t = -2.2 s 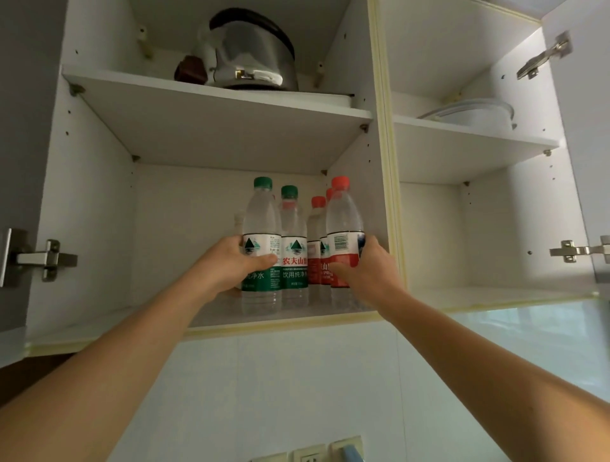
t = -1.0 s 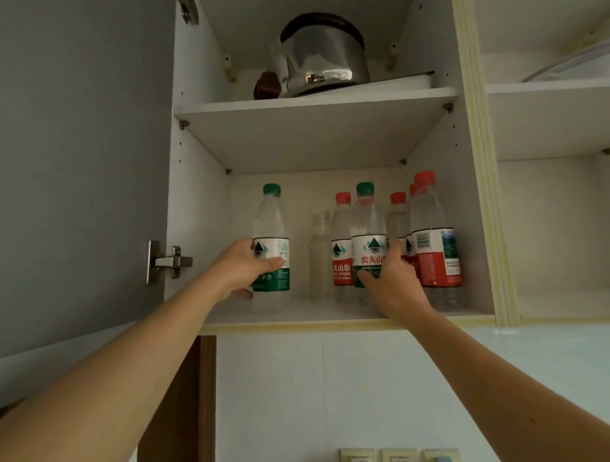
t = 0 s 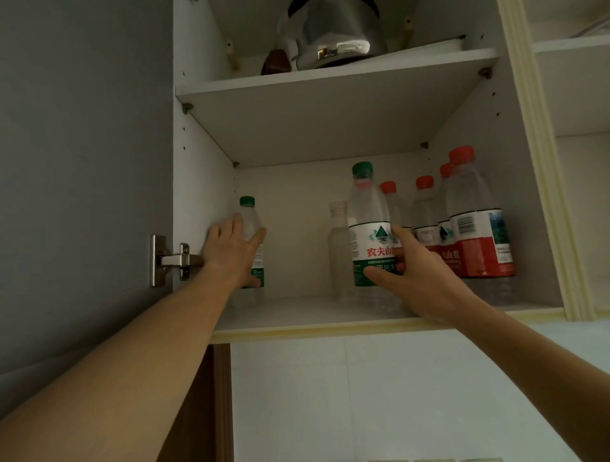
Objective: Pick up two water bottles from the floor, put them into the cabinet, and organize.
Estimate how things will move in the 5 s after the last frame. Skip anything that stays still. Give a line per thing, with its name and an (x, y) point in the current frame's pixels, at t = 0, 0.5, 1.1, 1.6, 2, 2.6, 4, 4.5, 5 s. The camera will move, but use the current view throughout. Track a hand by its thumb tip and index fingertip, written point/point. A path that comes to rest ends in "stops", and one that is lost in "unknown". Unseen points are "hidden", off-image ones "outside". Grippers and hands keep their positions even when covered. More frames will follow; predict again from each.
green-capped water bottle: (372, 238) (375, 239) (313, 241) (285, 251) (279, 253) (276, 253) (285, 242) stops
clear unlabeled bottle: (340, 252) (340, 252) (340, 252) (340, 252) (340, 252) (340, 252) (315, 254) (303, 256) (307, 256)
red-capped water bottle: (394, 219) (394, 219) (394, 219) (394, 219) (394, 219) (394, 219) (352, 242) (335, 247) (337, 247)
left hand: (262, 281)/(263, 223) (270, 277)/(261, 222) (260, 283)/(248, 222) (257, 278)/(249, 221) (246, 273)/(250, 222) (244, 272)/(248, 223) (327, 262)/(317, 238) (315, 268)/(291, 234) (312, 280)/(309, 219)
right hand: (366, 270)/(385, 224) (365, 270)/(381, 232) (311, 277)/(320, 268) (284, 280)/(288, 266) (278, 277)/(286, 264) (289, 268)/(289, 259) (337, 236)/(354, 214) (323, 238)/(335, 225) (331, 266)/(339, 247)

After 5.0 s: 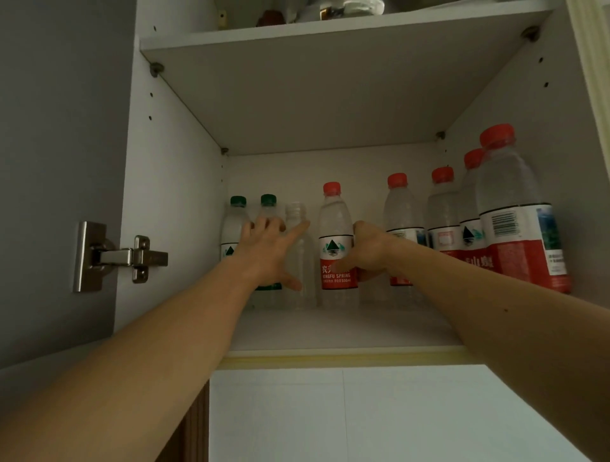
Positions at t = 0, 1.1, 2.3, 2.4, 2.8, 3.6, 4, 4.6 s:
clear unlabeled bottle: (299, 257) (301, 258) (306, 241) stops
red-capped water bottle: (404, 238) (404, 238) (404, 238) (404, 238) (412, 240) (369, 247) stops
red-capped water bottle: (445, 231) (445, 231) (445, 231) (445, 231) (445, 231) (445, 231) (445, 231) (433, 240)
left hand: (306, 286)/(305, 215) (305, 285)/(297, 213) (412, 213)/(373, 170) (421, 219)/(379, 168) (430, 260)/(394, 185) (372, 265)/(376, 209) (417, 221)/(399, 193) (441, 213)/(417, 186)
right hand: (329, 271)/(340, 248) (331, 266)/(346, 243) (493, 259)/(537, 179) (498, 267)/(548, 198) (506, 271)/(552, 209) (500, 274)/(549, 211) stops

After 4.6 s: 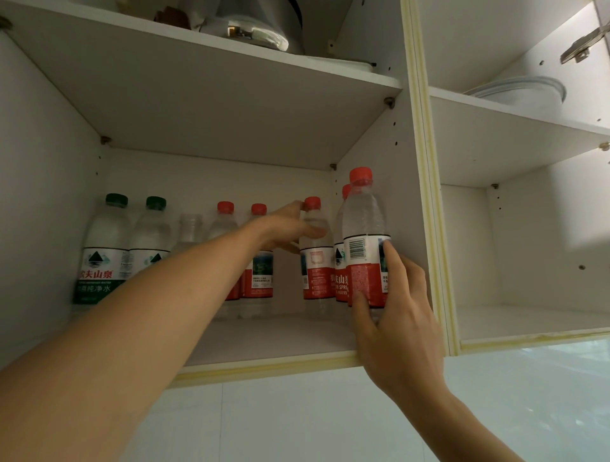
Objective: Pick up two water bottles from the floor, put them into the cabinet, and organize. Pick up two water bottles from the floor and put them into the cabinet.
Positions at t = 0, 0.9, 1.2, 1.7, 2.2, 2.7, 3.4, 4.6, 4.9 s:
red-capped water bottle: (367, 246) (367, 246) (319, 249) (156, 254) (122, 253) (121, 255) (121, 254) hidden hidden
red-capped water bottle: (316, 257) (291, 263) (283, 265) (283, 265) (283, 265) (283, 265) (283, 265) hidden hidden
red-capped water bottle: (342, 252) (342, 252) (342, 252) (354, 256) (334, 257) (326, 258) (320, 259) hidden hidden
left hand: (324, 234)/(309, 207) (305, 218)/(289, 197) (352, 235)/(317, 194) (206, 246)/(158, 190) (175, 277)/(134, 228) (181, 282)/(132, 235) (192, 286)/(141, 239) outside unknown
right hand: (352, 290)/(387, 240) (347, 291)/(385, 242) (369, 285)/(367, 246) (332, 306)/(357, 254) (328, 290)/(351, 226) (329, 235)/(322, 261) (307, 281)/(339, 253) unknown

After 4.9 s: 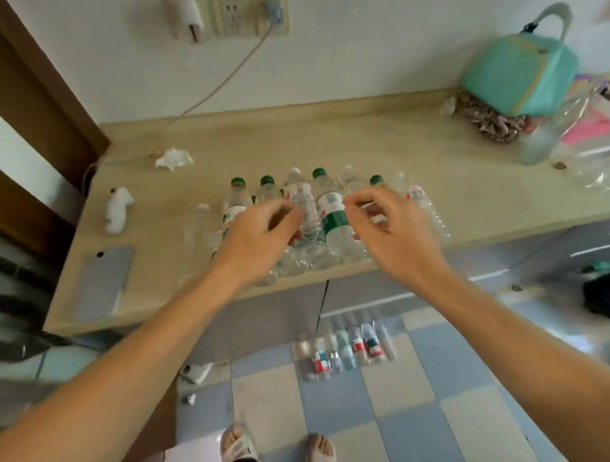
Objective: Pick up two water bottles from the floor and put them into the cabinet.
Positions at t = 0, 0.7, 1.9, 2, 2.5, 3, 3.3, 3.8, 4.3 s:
red-capped water bottle: (320, 359) (320, 359) (315, 372) (312, 376) (305, 380) (304, 369) (304, 370) (301, 366) (300, 366)
white-capped clear bottle: (335, 358) (335, 358) (324, 368) (322, 372) (316, 377) (319, 367) stops
left hand: (300, 209)/(305, 225) (312, 349)/(303, 357) (318, 375)/(307, 365) (315, 378)/(304, 368) (307, 367)/(298, 356) (307, 368)/(298, 353) (308, 369)/(299, 356) (307, 373)/(297, 358) (307, 375)/(296, 364)
right hand: (348, 205)/(340, 205) (353, 367)/(353, 363) (324, 374)/(327, 360) (323, 375)/(325, 362) (312, 365)/(319, 357) (317, 366)/(324, 350) (317, 368)/(323, 352) (317, 375)/(326, 351) (316, 377)/(321, 360)

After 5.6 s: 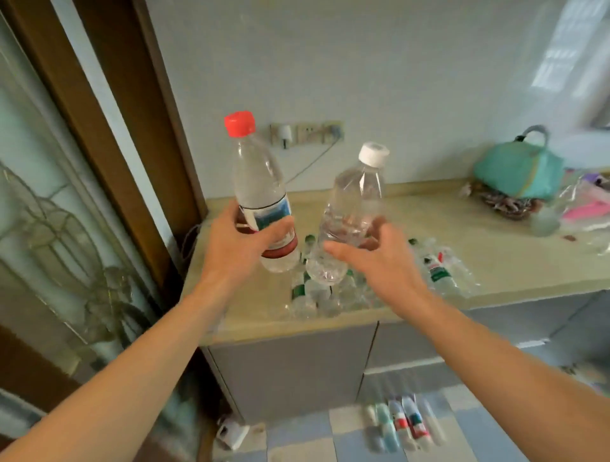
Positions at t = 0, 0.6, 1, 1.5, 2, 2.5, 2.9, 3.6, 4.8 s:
red-capped water bottle: (263, 198) outside outside outside outside outside outside hidden hidden
white-capped clear bottle: (349, 215) outside outside outside outside outside outside hidden hidden
left hand: (292, 220)/(268, 199) outside outside outside outside outside (240, 6)/(246, 35) (385, 351)/(377, 372) (392, 425)/(378, 414)
right hand: (325, 244)/(345, 229) outside outside outside outside outside (313, 76)/(314, 80) (457, 371)/(467, 393) (402, 426)/(403, 414)

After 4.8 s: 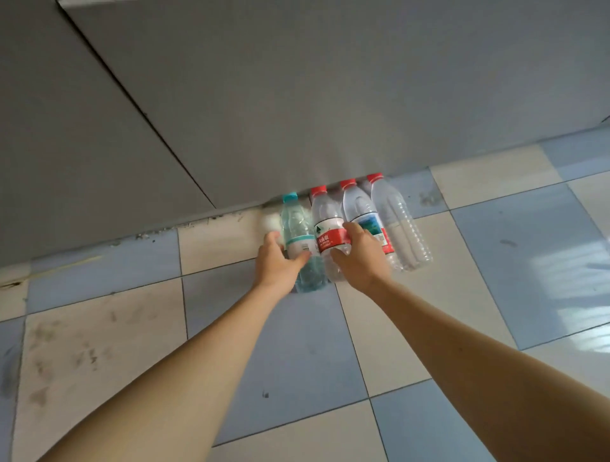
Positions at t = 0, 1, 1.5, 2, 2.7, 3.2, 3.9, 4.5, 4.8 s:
teal water bottle: (301, 243) (268, 310) (244, 258) (237, 256) (239, 254) outside hidden hidden hidden
red-capped water bottle: (331, 233) (307, 302) (313, 244) (312, 243) (311, 245) (258, 206) hidden hidden hidden
left hand: (310, 250)/(282, 232) (286, 284)/(267, 258) (262, 261)/(242, 228) (259, 267)/(230, 225) (263, 274)/(237, 246) (94, 274)/(9, 191) unknown
right hand: (335, 249)/(341, 227) (285, 273)/(312, 257) (297, 251)/(321, 216) (294, 257)/(323, 216) (290, 270)/(310, 239) (198, 298)/(244, 185) unknown

